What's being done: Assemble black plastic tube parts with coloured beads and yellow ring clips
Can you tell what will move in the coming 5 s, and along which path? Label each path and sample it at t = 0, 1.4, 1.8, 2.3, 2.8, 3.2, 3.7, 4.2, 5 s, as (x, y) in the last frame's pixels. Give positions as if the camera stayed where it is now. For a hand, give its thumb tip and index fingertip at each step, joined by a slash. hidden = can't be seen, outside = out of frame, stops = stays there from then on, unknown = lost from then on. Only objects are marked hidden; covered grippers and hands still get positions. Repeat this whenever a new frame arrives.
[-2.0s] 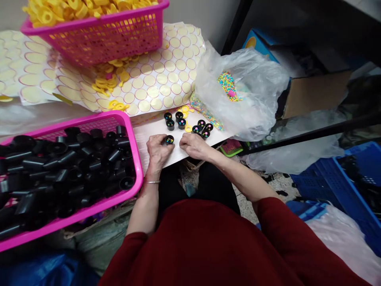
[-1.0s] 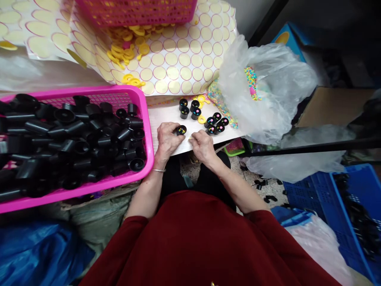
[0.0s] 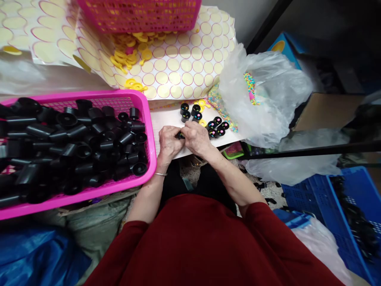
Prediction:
black tube cup with beads: (180, 135) (180, 134) (196, 151) (180, 145) (193, 149) (186, 145) (186, 144) (190, 146) (191, 149)
black tube cup with beads: (218, 121) (209, 119) (207, 122) (194, 123) stops
black tube cup with beads: (211, 126) (202, 126) (200, 128) (184, 124) stops
black tube cup with beads: (213, 133) (196, 135) (194, 135) (178, 130) stops
yellow ring clip: (201, 106) (201, 106) (201, 106) (201, 106) (203, 107) (212, 123) (208, 125) (189, 143) (188, 145)
yellow ring clip: (204, 102) (204, 102) (204, 102) (204, 102) (212, 110) (220, 116) stops
left hand: (183, 137)/(183, 135) (183, 138)/(180, 132) (198, 156)/(198, 148) (184, 149)/(182, 141) (196, 151)/(196, 145) (187, 148)/(187, 142) (190, 151)/(187, 139) (179, 143)/(180, 142) (191, 142)/(187, 143)
right hand: (185, 132)/(180, 136) (204, 123)/(212, 115) (204, 121)/(205, 115) (202, 115)/(197, 113) (204, 110)/(200, 113) (215, 116)/(218, 120) (212, 127)/(208, 124) (189, 147)/(186, 137) (190, 148)/(186, 147)

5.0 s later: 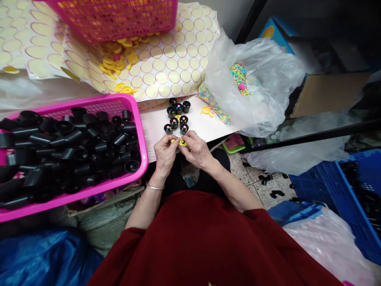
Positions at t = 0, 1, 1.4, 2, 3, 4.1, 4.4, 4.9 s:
black tube cup with beads: (182, 145) (183, 142) (183, 141) (182, 143) (180, 142) (202, 170) (205, 176) (205, 179)
yellow ring clip: (179, 141) (183, 141) (183, 139) (182, 141) (179, 139) (204, 167) (208, 175) (209, 180)
left hand: (181, 138)/(178, 139) (181, 136)/(181, 139) (184, 134)/(182, 137) (182, 134)/(181, 137) (183, 142)/(175, 132) (209, 178)/(207, 164) (208, 184)/(209, 170) (212, 190)/(210, 177)
right hand: (182, 144)/(178, 143) (186, 135)/(185, 150) (185, 132)/(186, 150) (184, 132)/(184, 149) (183, 131)/(182, 149) (205, 147)/(203, 161) (207, 172)/(203, 167) (208, 188)/(202, 178)

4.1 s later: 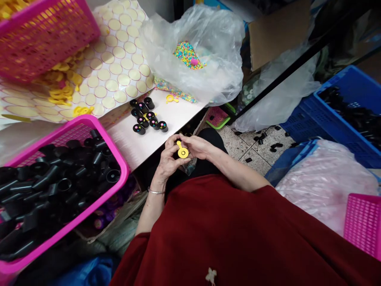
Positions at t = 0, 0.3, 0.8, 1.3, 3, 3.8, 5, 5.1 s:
black tube cup with beads: (183, 154) (188, 158) (191, 161) (185, 150) hidden hidden hidden hidden
yellow ring clip: (182, 151) (188, 157) (192, 160) (188, 149) hidden hidden hidden hidden
yellow ring clip: (172, 98) (172, 98) (172, 98) (172, 98) (172, 98) (164, 123) (164, 127) (164, 127)
left hand: (190, 159)/(186, 148) (194, 164)/(191, 152) (200, 169)/(196, 158) (184, 155)/(185, 145) (168, 130)/(163, 128) (162, 139)/(161, 130) (161, 124)/(164, 127) (161, 124)/(164, 127)
right hand: (176, 133)/(181, 147) (184, 154)/(183, 152) (193, 168)/(187, 161) (184, 155)/(178, 145) unknown

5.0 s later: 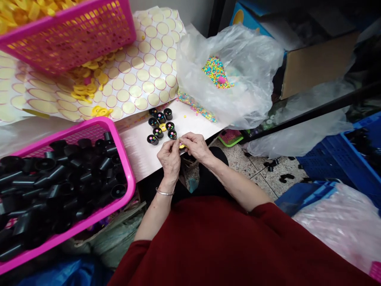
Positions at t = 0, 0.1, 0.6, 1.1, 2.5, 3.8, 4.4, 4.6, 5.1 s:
black tube cup with beads: (182, 147) (182, 148) (181, 146) (182, 148) (197, 169) (196, 169) (200, 165) (195, 162) (200, 171)
yellow ring clip: (182, 145) (181, 145) (179, 144) (180, 146) (201, 175) (200, 169) (204, 169) (197, 165) (202, 179)
left hand: (178, 139)/(180, 142) (178, 140)/(179, 142) (177, 140)/(180, 141) (179, 140)/(180, 140) (196, 168)/(202, 162) (196, 166)/(200, 161) (204, 165)/(203, 159) (201, 163)/(199, 155) (195, 169)/(199, 160)
right hand: (178, 137)/(179, 142) (178, 136)/(180, 142) (179, 137)/(178, 141) (177, 137)/(179, 142) (195, 172)/(188, 158) (192, 171)/(186, 163) (203, 161)/(191, 159) (198, 165)/(193, 151) (201, 174)/(195, 165)

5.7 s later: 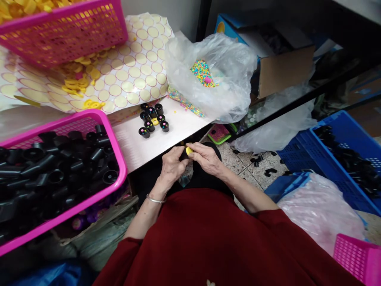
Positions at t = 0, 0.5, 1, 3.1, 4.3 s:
black tube cup with beads: (186, 153) (184, 150) (185, 150) (187, 172) hidden
yellow ring clip: (189, 151) (186, 148) (187, 149) (188, 170) hidden
left hand: (186, 154)/(188, 148) (183, 153)/(185, 147) (185, 153)/(186, 148) (195, 182)/(197, 164) (171, 127)/(163, 123)

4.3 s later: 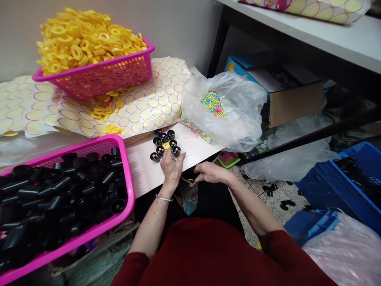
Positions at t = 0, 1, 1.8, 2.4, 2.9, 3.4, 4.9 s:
black tube cup with beads: (176, 151) (173, 161) (173, 161) (175, 161) (173, 163) stops
black tube cup with beads: (173, 144) (175, 143) (178, 137) stops
yellow ring clip: (166, 145) (166, 145) (179, 152) (183, 152) (175, 160) (174, 160) (174, 163)
left hand: (183, 153)/(175, 148) (176, 161)/(174, 159) (175, 162)/(173, 159) (179, 162)/(176, 157) (177, 164)/(176, 160) (176, 164)/(176, 160) (172, 154)/(176, 158)
right hand: (194, 178)/(196, 176) (173, 146)/(173, 141) (180, 156)/(178, 155) (179, 157)/(180, 153) (175, 163)/(177, 159) (174, 162)/(177, 160) (172, 152)/(177, 157)

